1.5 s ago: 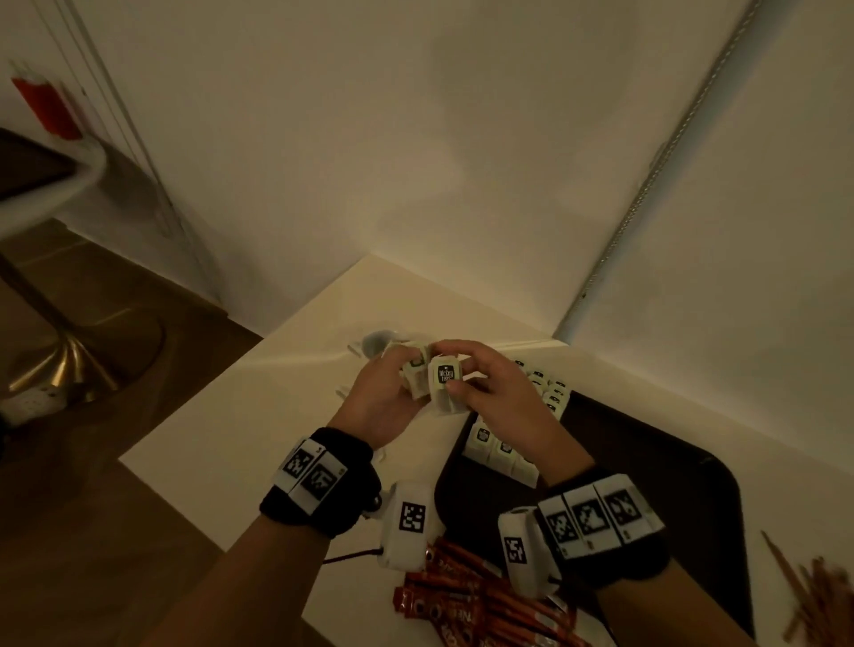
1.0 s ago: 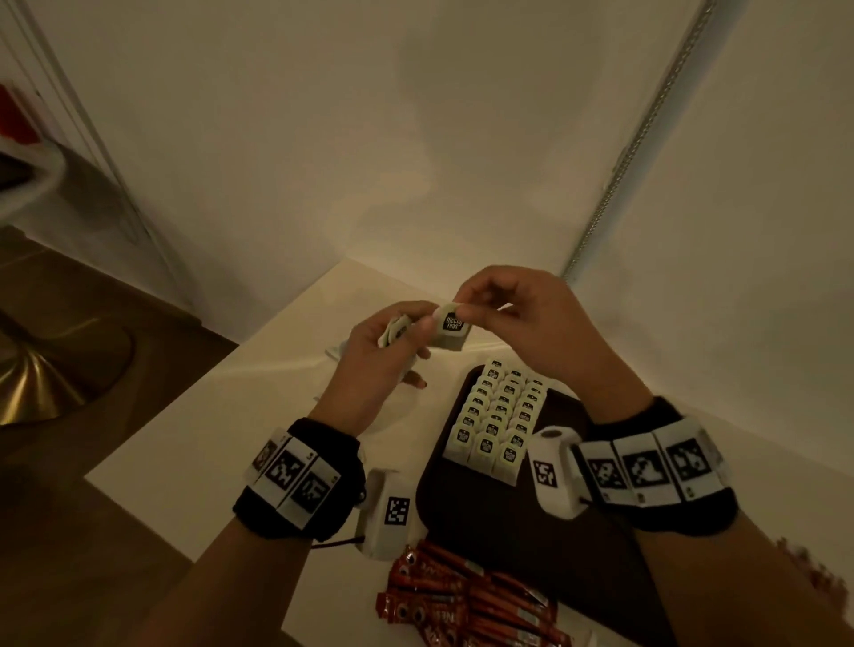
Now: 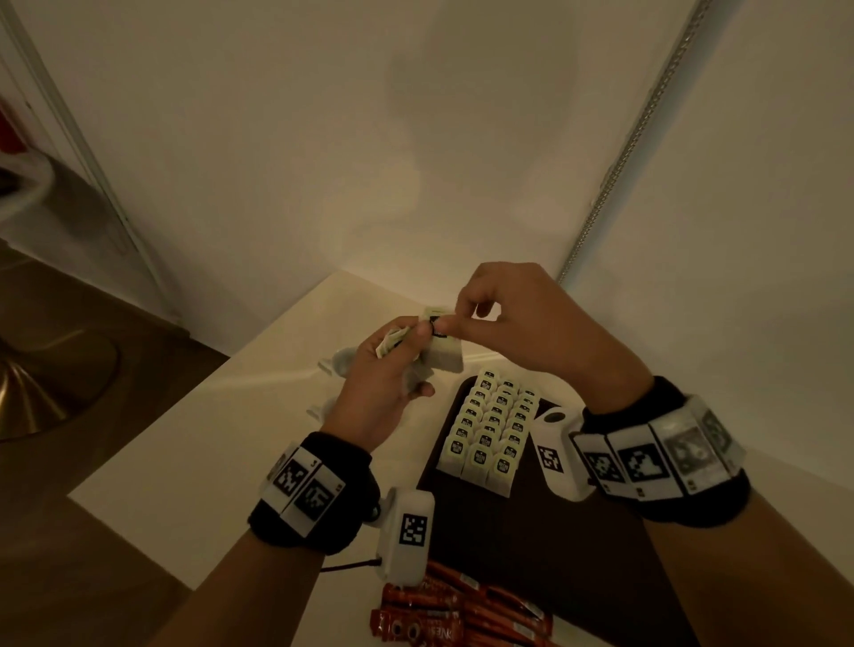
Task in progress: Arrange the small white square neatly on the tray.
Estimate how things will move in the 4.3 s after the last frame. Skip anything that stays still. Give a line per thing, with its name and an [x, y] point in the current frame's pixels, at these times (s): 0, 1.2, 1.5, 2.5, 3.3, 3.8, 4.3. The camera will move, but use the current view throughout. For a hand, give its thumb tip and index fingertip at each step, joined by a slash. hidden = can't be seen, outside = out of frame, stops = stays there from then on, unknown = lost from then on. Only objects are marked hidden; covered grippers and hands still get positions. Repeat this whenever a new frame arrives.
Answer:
small white tea bag: [442, 340] [472, 399] [449, 419] [457, 400] [450, 468] stops
small white tea bag: [394, 341] [364, 401] [386, 409] [369, 407] [350, 411] [384, 413] [438, 351]
left hand: [427, 326]/[432, 332] [369, 364]/[385, 362] [428, 414]/[425, 396] [379, 375]/[397, 375] [334, 374]/[374, 381] [359, 363]/[414, 385] [419, 342]/[436, 339]
right hand: [430, 319]/[451, 324] [474, 378]/[476, 379] [452, 405]/[450, 404] [466, 381]/[463, 381] [458, 456]/[456, 457] [428, 388]/[429, 376] [439, 333]/[431, 330]

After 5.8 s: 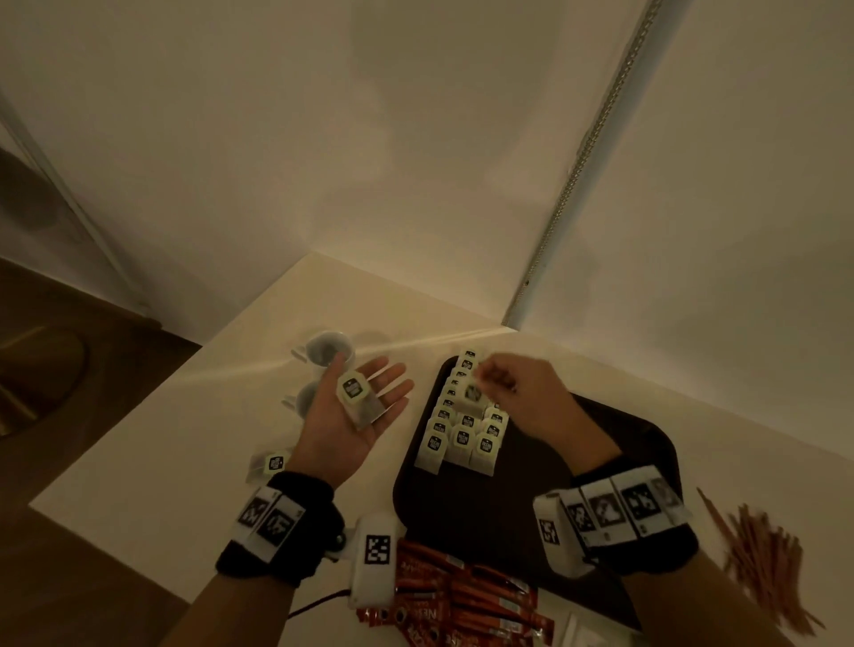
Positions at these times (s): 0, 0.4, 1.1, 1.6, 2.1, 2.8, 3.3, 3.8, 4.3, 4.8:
small white tea bag: [471, 398] [457, 473] [456, 462] stops
small white tea bag: [358, 396] [355, 398] [392, 394] [413, 319] [418, 311] [411, 323] [487, 405] [484, 477] [479, 472] [480, 472]
left hand: [342, 352]/[387, 360] [334, 353]/[384, 363] [368, 338]/[425, 365] [424, 320]/[428, 313] [426, 329]/[433, 333] [422, 342]/[424, 343] [337, 389]/[357, 387] [263, 490]/[285, 487] [271, 481]/[287, 476] [283, 470]/[277, 438]
right hand: [478, 382]/[471, 379] [464, 457]/[462, 455] [409, 377]/[406, 357] [418, 293]/[409, 291] [427, 279]/[415, 267] [419, 290]/[410, 279] [495, 385]/[488, 381] [498, 464]/[492, 461] [485, 453]/[488, 448] [337, 492]/[318, 469]

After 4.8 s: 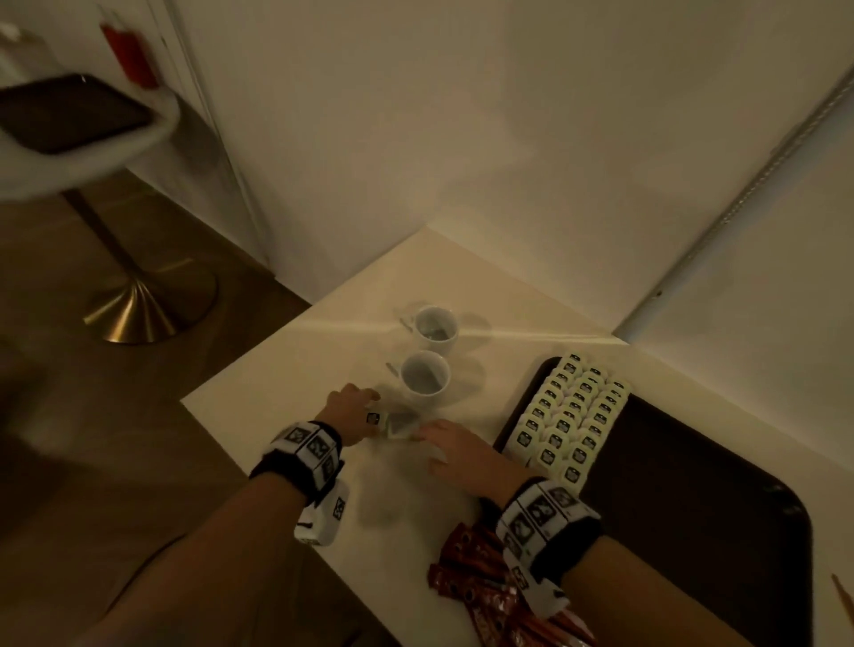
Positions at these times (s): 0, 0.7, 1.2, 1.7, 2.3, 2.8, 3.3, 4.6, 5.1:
small white tea bag: [403, 426] [442, 431] [544, 361] [620, 362] [609, 344] [601, 338] [608, 338] [514, 467] [524, 461]
small white tea bag: [375, 419] [389, 412] [477, 338] [553, 329] [547, 316] [547, 315] [552, 321] [467, 332] [478, 341]
small white tea bag: hidden hidden [478, 381] [551, 358] hidden hidden hidden [463, 371] [467, 381]
left hand: [379, 426]/[376, 396] [382, 432]/[370, 430] [500, 342]/[508, 348] [591, 350]/[588, 342] [584, 328]/[578, 320] [580, 324]/[572, 321] [582, 333]/[585, 332] [448, 312]/[499, 336] [451, 312]/[514, 350]
right hand: [428, 460]/[412, 434] [435, 435]/[424, 430] [561, 351]/[543, 335] [590, 313]/[592, 315] [623, 338]/[644, 321] [616, 350]/[637, 259] [600, 300]/[593, 296] [523, 453]/[524, 450] [531, 400]/[530, 402]

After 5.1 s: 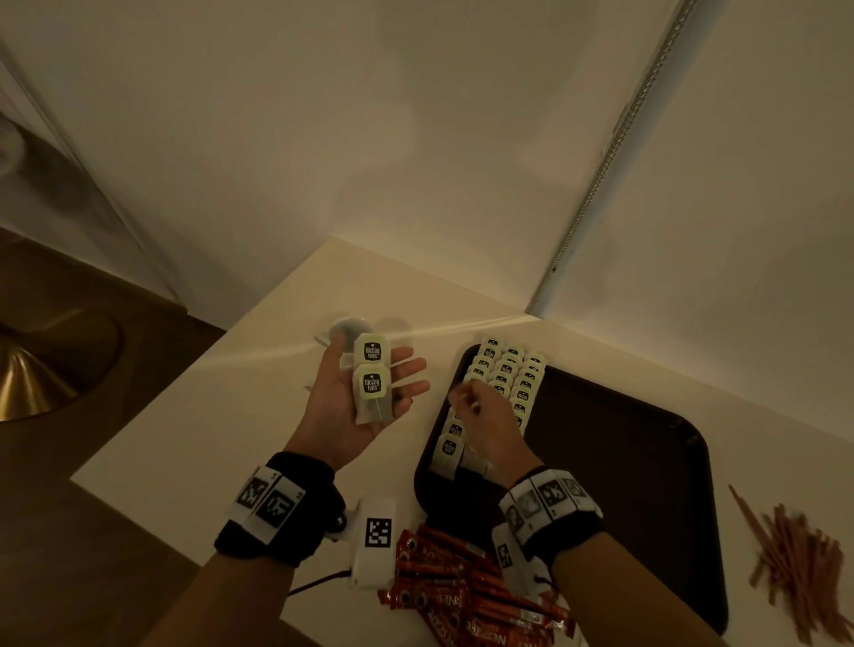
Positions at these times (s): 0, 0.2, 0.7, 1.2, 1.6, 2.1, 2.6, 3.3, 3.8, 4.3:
small white tea bag: [372, 352] [402, 349] [452, 343] [453, 318] [456, 317] [494, 432] [472, 473] stops
small white tea bag: [374, 392] [396, 391] [408, 376] [424, 359] [426, 361] [372, 382] [367, 385] [408, 381] [484, 332] [470, 322]
left hand: [345, 327]/[415, 352] [380, 320]/[442, 341] [466, 335]/[469, 341] [472, 331]/[466, 342] [469, 351]/[475, 345] [358, 317]/[408, 333] [344, 332]/[401, 342] [380, 311]/[450, 333] [471, 319]/[478, 309] [479, 348]/[491, 322]
right hand: [451, 394]/[452, 395] [416, 340]/[410, 333] [445, 309]/[440, 306] [455, 274]/[449, 277] [463, 277]/[459, 282] [499, 411]/[496, 409] [484, 454]/[482, 451] [405, 366]/[404, 347] [463, 290]/[463, 292] [454, 270]/[456, 275]

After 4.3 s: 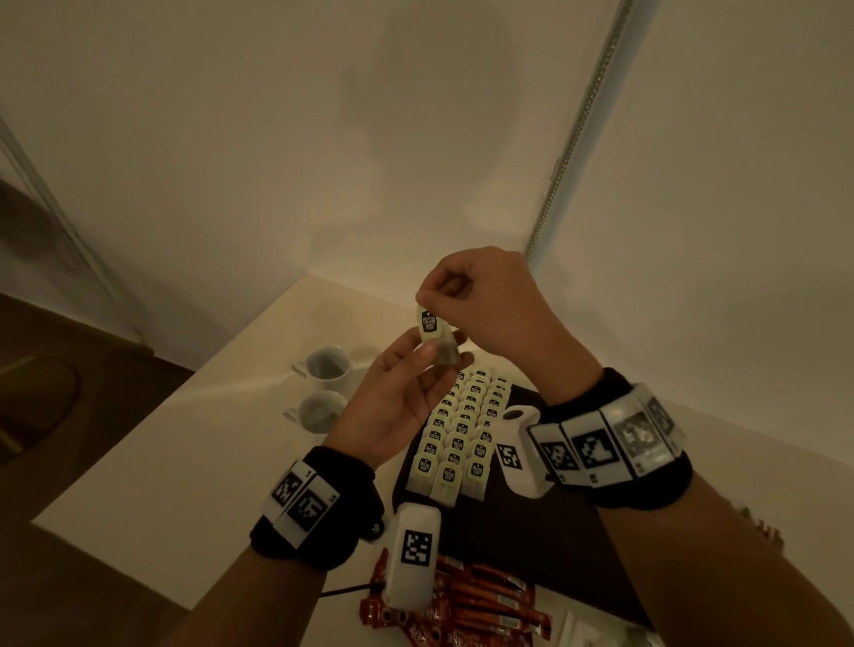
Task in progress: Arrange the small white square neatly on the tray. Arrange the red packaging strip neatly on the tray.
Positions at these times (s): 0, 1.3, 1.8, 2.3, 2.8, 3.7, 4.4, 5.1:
small white tea bag: [435, 335] [474, 498] stops
bunch of red coffee sachets: [478, 604] [478, 604] [478, 604] [479, 628] [478, 619] [519, 465] [541, 401] [525, 382]
left hand: [442, 350]/[453, 333] [240, 546]/[259, 539] [239, 551]/[259, 544] [240, 563]/[261, 556] [256, 580]/[275, 574] [475, 453]/[474, 435] [544, 385]/[560, 389] [552, 386]/[545, 381]
right hand: [420, 291]/[421, 295] [489, 481]/[485, 478] [482, 471]/[483, 466] [473, 642]/[476, 559] [463, 637]/[476, 576] [497, 465]/[487, 444] [542, 384]/[513, 409] [597, 383]/[572, 383]

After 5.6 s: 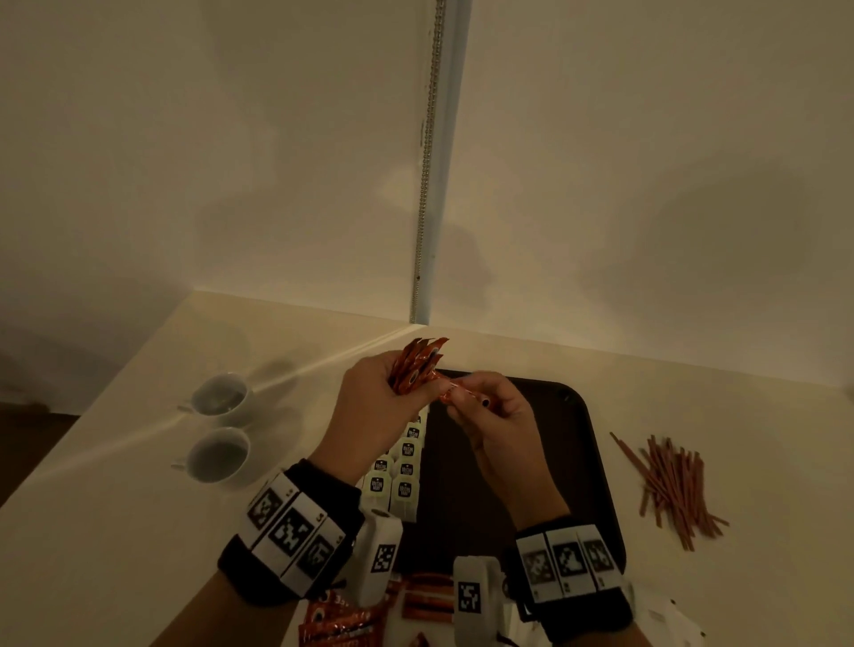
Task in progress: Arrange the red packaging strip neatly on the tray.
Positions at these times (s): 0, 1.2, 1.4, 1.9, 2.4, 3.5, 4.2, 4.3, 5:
bunch of red coffee sachets: [416, 368] [337, 413] [336, 416] [364, 406] [374, 377] [367, 377] [354, 386] [355, 386] [375, 393]
red coffee sachet: [464, 398] [463, 390] [463, 390] [458, 385] hidden [458, 382] stops
red coffee sachet: hidden hidden hidden [375, 395] [418, 367] [471, 375] [466, 387] [465, 394] [463, 396]
left hand: [446, 375]/[435, 378] [364, 382]/[356, 393] [366, 389]/[358, 396] [384, 381]/[387, 384] [403, 369]/[397, 365] [381, 353]/[380, 356] [365, 363]/[369, 363] [366, 365]/[371, 364] [384, 374]/[393, 370]
right hand: [462, 398]/[457, 383] [480, 393]/[487, 385] [479, 386]/[489, 383] [478, 366]/[483, 368] [437, 362]/[434, 351] [497, 380]/[497, 373] [490, 391]/[490, 385] [487, 392]/[488, 386] [489, 386]/[497, 385]

